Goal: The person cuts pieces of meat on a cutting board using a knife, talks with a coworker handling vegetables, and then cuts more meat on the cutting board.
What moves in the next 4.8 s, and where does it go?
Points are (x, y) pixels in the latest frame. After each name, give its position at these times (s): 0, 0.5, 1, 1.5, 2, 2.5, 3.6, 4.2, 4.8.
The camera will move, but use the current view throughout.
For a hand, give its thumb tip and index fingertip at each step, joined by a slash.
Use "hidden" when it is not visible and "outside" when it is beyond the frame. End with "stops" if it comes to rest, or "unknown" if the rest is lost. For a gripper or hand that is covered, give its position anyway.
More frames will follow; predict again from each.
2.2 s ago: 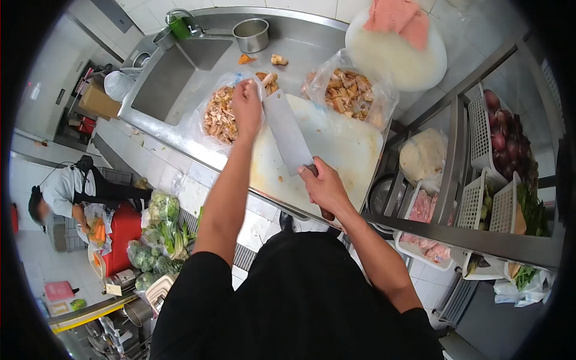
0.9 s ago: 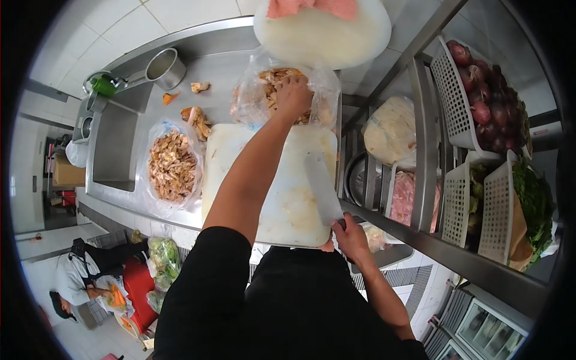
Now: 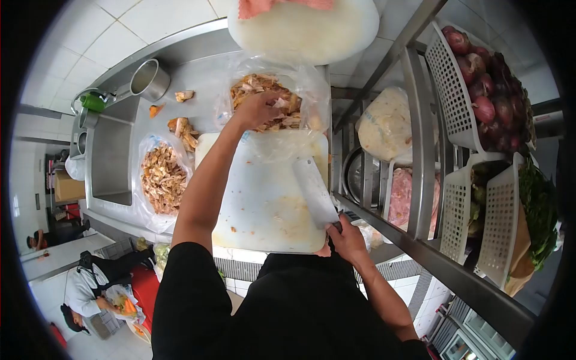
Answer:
cleaver with brown wooden handle: (317, 195) (315, 193) (315, 193) (317, 202) (311, 229) (301, 221) (296, 224) (320, 210) (283, 201)
piece of cooked meat: (280, 103) (267, 88) (279, 208) (290, 216) (288, 217) (286, 216) (286, 217) (289, 219) (290, 223)
left hand: (281, 112)/(282, 96) (270, 94)/(264, 91) (274, 215)/(276, 201) (278, 212)/(285, 201) (284, 213)/(278, 202) (285, 211)/(277, 202) (282, 212)/(275, 204) (281, 213)/(284, 200) (279, 227)/(277, 219)
right hand: (328, 224)/(336, 222) (324, 220)/(333, 217) (325, 219)/(333, 214) (330, 230)/(338, 227) (331, 256)/(340, 251) (320, 248)/(329, 244) (313, 248)/(321, 244) (335, 239)/(342, 230) (310, 241)/(316, 230)

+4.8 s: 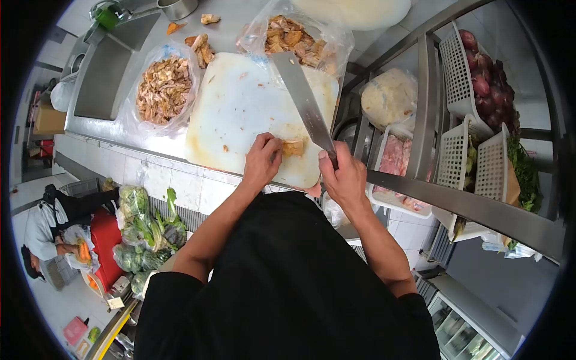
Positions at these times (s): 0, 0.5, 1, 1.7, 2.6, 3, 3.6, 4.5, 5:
cleaver with brown wooden handle: (305, 105) (292, 103) (285, 124) (285, 102) (299, 103) (291, 101) (277, 111) (275, 129) (273, 126)
right hand: (323, 151)/(329, 144) (315, 146)/(323, 142) (309, 156)/(318, 153) (305, 147)/(314, 140) (319, 142)/(329, 141) (311, 142)/(323, 142) (300, 149)/(307, 144) (296, 154)/(305, 149) (294, 152)/(304, 149)

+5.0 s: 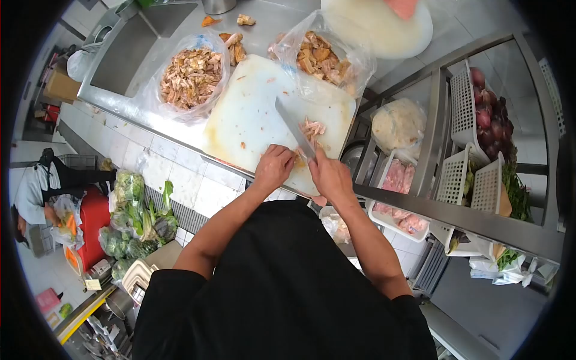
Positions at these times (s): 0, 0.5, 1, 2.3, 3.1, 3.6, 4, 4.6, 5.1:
cleaver with brown wooden handle: (295, 130) (301, 117) (329, 106) (251, 121) (322, 140) (327, 140) (333, 137) (218, 125) (132, 110)
piece of cooked meat: (299, 157) (301, 159) (303, 156) (225, 71) hidden hidden hidden hidden hidden
left hand: (291, 159)/(292, 154) (291, 159)/(292, 155) (291, 160)/(291, 157) (232, 66)/(223, 56) (221, 248)/(218, 248) (208, 213)/(204, 212) (225, 247)/(221, 246) (194, 260)/(198, 262) (159, 248)/(163, 248)
right hand: (311, 158)/(320, 157) (315, 155)/(323, 151) (336, 139)/(344, 140) (260, 143)/(265, 146) (335, 173)/(335, 161) (340, 174)/(340, 156) (348, 167)/(347, 155) (232, 140)/(228, 150) (133, 93)/(127, 106)

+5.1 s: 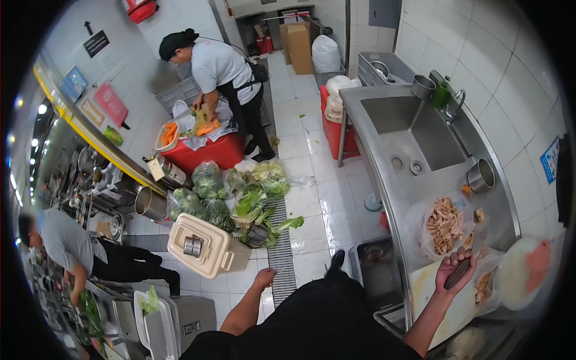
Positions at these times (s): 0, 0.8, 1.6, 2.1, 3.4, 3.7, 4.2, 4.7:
cleaver with brown wooden handle: (464, 256) (396, 111) (350, 67) (345, 59) (382, 119) (380, 117) stops
left hand: (276, 269)/(275, 270) (261, 215)/(260, 219) (263, 127)/(263, 132) (257, 155)/(258, 160) (261, 137)/(260, 143) (263, 133)/(263, 138) (261, 137)/(261, 142) (262, 148)/(261, 152)
right hand: (473, 252)/(467, 252) (384, 123)/(381, 128) (352, 71)/(352, 74) (350, 55)/(345, 57) (376, 120)/(373, 123) stops

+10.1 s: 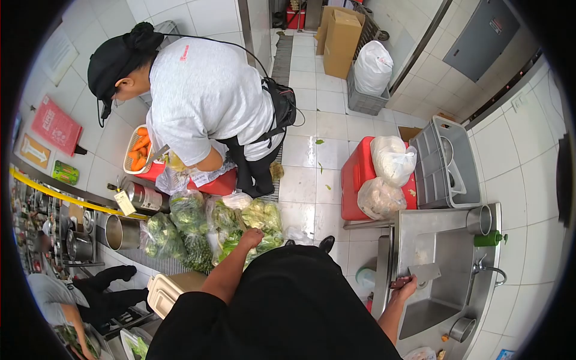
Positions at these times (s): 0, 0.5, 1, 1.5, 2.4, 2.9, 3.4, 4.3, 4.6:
left hand: (264, 233)/(261, 233) (265, 233)/(263, 235) (264, 234)/(262, 235) (266, 236)/(263, 237) (264, 236)/(262, 237) (263, 236)/(262, 238) (264, 235)/(262, 236) (261, 237)/(259, 239) (256, 255)/(255, 255)

